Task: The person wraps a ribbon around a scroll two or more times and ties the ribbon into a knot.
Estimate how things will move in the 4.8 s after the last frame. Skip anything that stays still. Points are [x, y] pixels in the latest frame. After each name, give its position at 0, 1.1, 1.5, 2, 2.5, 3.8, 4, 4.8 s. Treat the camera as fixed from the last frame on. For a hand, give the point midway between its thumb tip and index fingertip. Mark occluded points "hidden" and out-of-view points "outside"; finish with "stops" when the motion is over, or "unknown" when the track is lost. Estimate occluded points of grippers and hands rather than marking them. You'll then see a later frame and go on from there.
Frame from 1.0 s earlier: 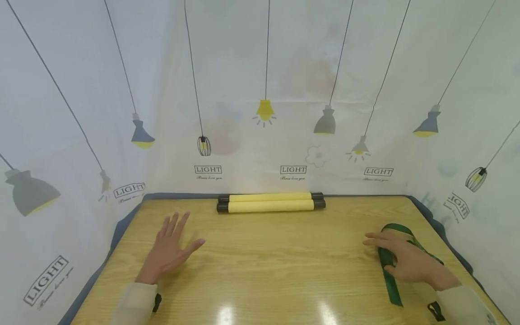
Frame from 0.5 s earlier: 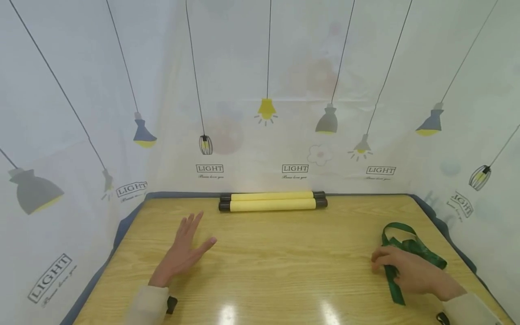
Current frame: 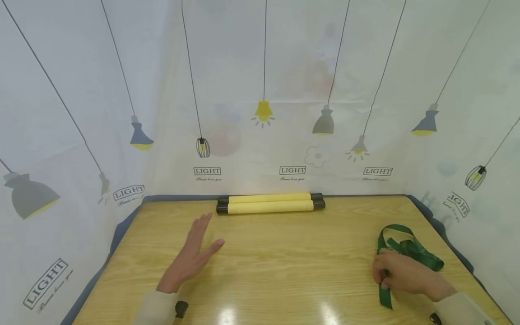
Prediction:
green ribbon: [404, 249] [399, 253] [389, 256] [377, 259] [370, 259] [315, 258] [314, 256] [328, 242]
left hand: [219, 223] [247, 231] [263, 235] [281, 242] [290, 254] [263, 243] [258, 241] [232, 234]
right hand: [374, 279] [333, 253] [320, 248] [304, 247] [296, 253] [324, 256] [329, 254] [345, 240]

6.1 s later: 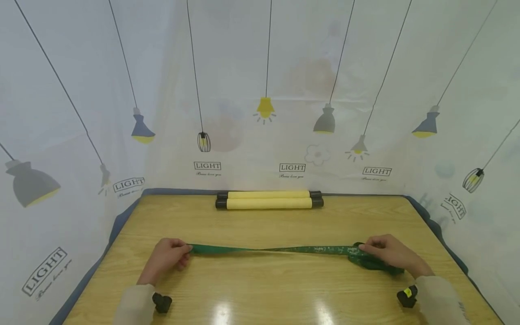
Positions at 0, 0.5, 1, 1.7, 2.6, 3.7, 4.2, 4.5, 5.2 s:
yellow scroll with dark ends: [269, 200] [269, 200] [269, 200] [269, 200] [269, 200] [269, 201] [266, 198] [263, 199] [256, 214]
left hand: [195, 245] [197, 249] [197, 234] [233, 205] [268, 195] [271, 201] [269, 198] [267, 200] [262, 211]

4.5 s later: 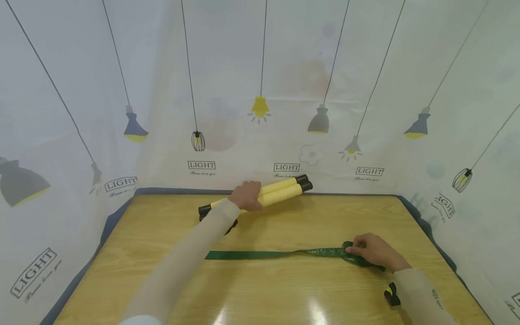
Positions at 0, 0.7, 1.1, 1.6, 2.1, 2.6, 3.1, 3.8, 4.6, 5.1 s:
yellow scroll with dark ends: [258, 199] [251, 213] [253, 232] [259, 249] [263, 254] stops
left hand: [261, 200] [257, 210] [260, 223] [266, 239] [270, 248] [268, 248] [241, 226] [219, 246] [201, 237] [172, 229]
right hand: [346, 247] [346, 247] [346, 247] [346, 247] [346, 247] [345, 247] [345, 247] [345, 246] [358, 249] [375, 248]

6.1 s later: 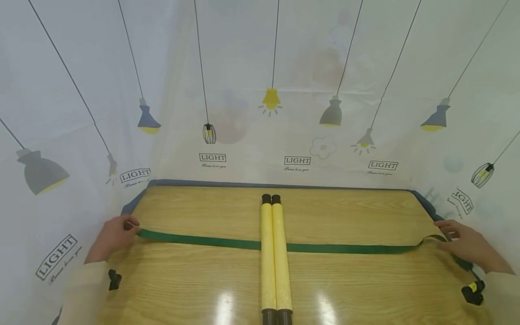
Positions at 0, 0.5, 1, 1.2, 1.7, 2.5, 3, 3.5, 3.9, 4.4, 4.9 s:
green ribbon: [297, 248] [298, 248] [298, 248] [298, 248] [297, 247] [297, 245] [294, 240] [294, 238] [284, 215] [281, 217] [279, 222]
left hand: [146, 224] [177, 217] [227, 238] [232, 241] [231, 241] [243, 220] [254, 207] [275, 209] [283, 214] [282, 214] [274, 211]
right hand: [424, 228] [394, 223] [357, 233] [352, 243] [345, 246] [332, 222] [321, 202] [298, 200] [284, 207] [279, 213] [289, 219]

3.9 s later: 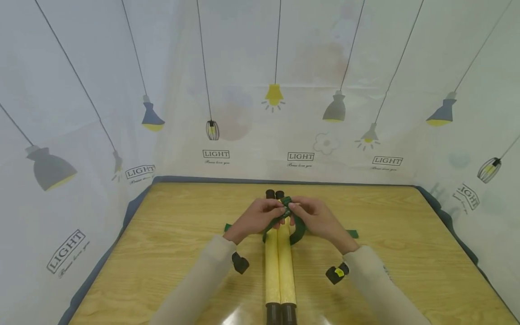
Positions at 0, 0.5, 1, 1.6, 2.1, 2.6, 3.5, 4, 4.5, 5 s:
green ribbon: [287, 211] [284, 213] [282, 218] [283, 214] [280, 216] [282, 219] [283, 217] [283, 213] [281, 213] [278, 220]
left hand: [286, 210] [285, 210] [277, 207] [277, 201] [277, 203] [281, 206] [275, 204] [264, 195] [235, 188] [211, 198]
right hand: [287, 203] [282, 209] [292, 215] [291, 233] [290, 217] [278, 220] [289, 216] [306, 212] [324, 211] [344, 215]

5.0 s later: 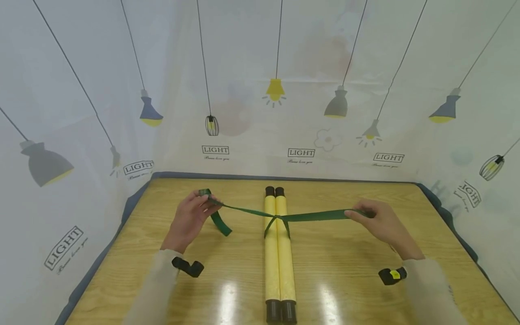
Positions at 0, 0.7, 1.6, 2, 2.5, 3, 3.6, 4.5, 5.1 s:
green ribbon: [278, 218] [278, 231] stops
left hand: [211, 195] [197, 210] [194, 222] [170, 213] [167, 213] [228, 225] [243, 238] [245, 235] [252, 227]
right hand: [344, 213] [362, 221] [363, 229] [385, 226] [396, 223] [374, 222] [373, 235] [373, 233] [358, 210]

